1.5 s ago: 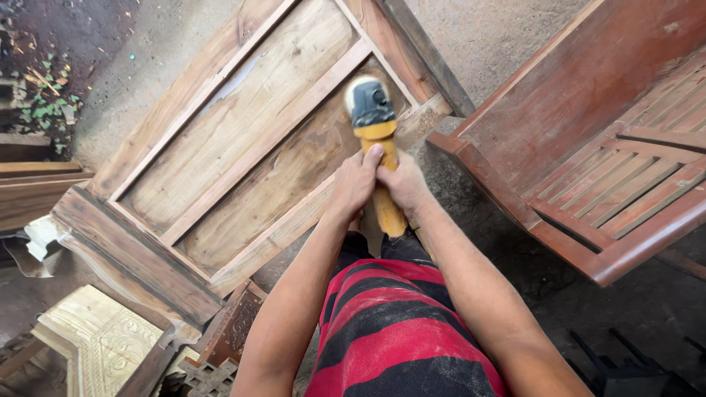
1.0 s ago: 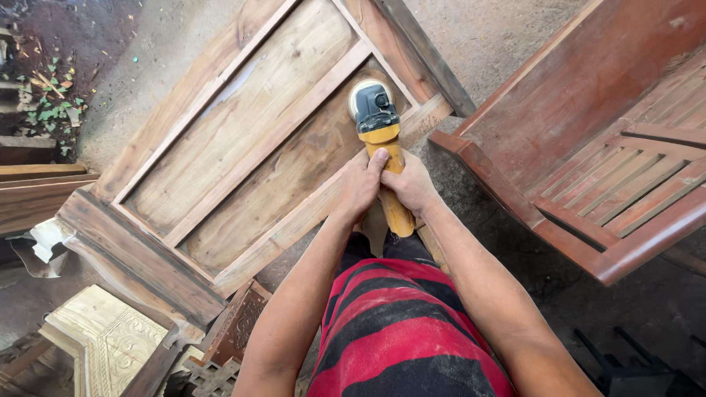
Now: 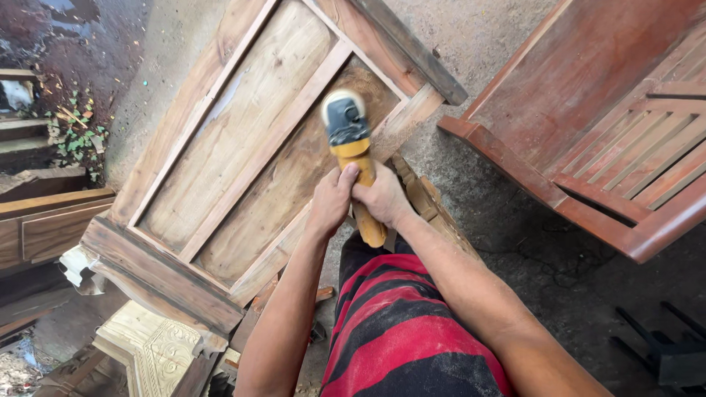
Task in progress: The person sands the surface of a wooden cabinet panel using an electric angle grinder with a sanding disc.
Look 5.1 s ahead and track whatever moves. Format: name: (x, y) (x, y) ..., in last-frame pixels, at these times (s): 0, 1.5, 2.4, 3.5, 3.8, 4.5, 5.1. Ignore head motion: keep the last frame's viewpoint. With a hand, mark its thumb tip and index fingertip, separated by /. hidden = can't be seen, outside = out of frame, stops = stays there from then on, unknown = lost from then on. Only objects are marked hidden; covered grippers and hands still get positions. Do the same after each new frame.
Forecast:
yellow angle grinder with sanding disc: (354, 160) (353, 159) (339, 195) (345, 167) (359, 161) (293, 248) (277, 254)
left hand: (350, 166)/(355, 176) (351, 168)/(346, 172) (341, 203)/(333, 203) (343, 175)/(339, 177) (360, 169)/(344, 176) (290, 260)/(292, 251) (275, 263)/(288, 253)
right hand: (349, 186)/(348, 171) (341, 185)/(342, 169) (326, 217)/(322, 209) (336, 191)/(337, 184) (344, 184)/(344, 181) (280, 272)/(285, 257) (274, 280)/(277, 259)

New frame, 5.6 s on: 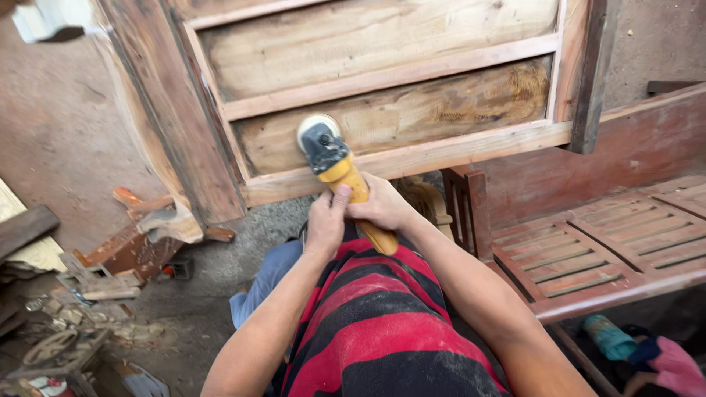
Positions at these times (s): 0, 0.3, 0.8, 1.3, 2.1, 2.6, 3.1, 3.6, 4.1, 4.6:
yellow angle grinder with sanding disc: (343, 180) (378, 178) (464, 166) (394, 176) (433, 170) (464, 170) (364, 175) (488, 171) (508, 169) (415, 171)
left hand: (345, 187)/(351, 189) (379, 185)/(383, 187) (469, 169)/(457, 178) (395, 179)/(392, 192) (435, 173)/(432, 185) (470, 174)/(452, 190) (367, 183)/(375, 187) (494, 172)/(470, 183) (514, 174)/(489, 176) (420, 174)/(409, 177)
right hand: (346, 207)/(345, 186) (376, 203)/(380, 185) (458, 187)/(455, 176) (392, 199)/(387, 182) (433, 193)/(430, 182) (464, 188)/(459, 182) (367, 203)/(369, 184) (478, 186)/(471, 179) (493, 188)/(489, 174) (409, 190)/(405, 174)

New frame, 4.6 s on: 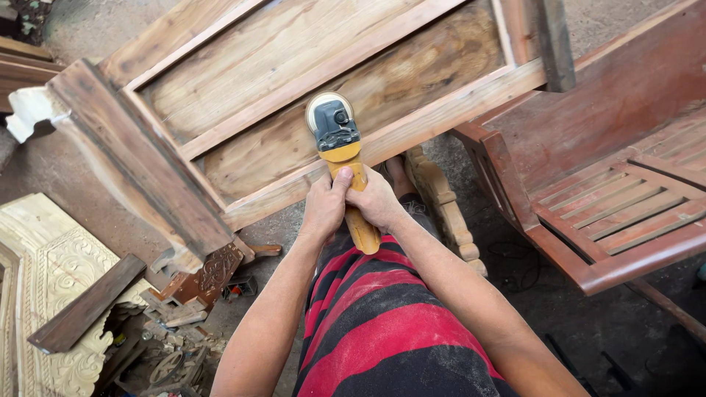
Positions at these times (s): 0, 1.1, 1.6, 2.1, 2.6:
yellow angle grinder with sanding disc: (344, 165) (392, 148) (296, 198) (331, 184) (381, 201)
left hand: (345, 168)/(347, 172) (395, 152)/(393, 160) (295, 202)/(307, 198) (331, 187)/(340, 194) (387, 311)/(380, 277)
right hand: (339, 187)/(337, 172) (385, 167)/(384, 156) (293, 220)/(298, 204) (324, 206)/(325, 189) (394, 203)/(382, 194)

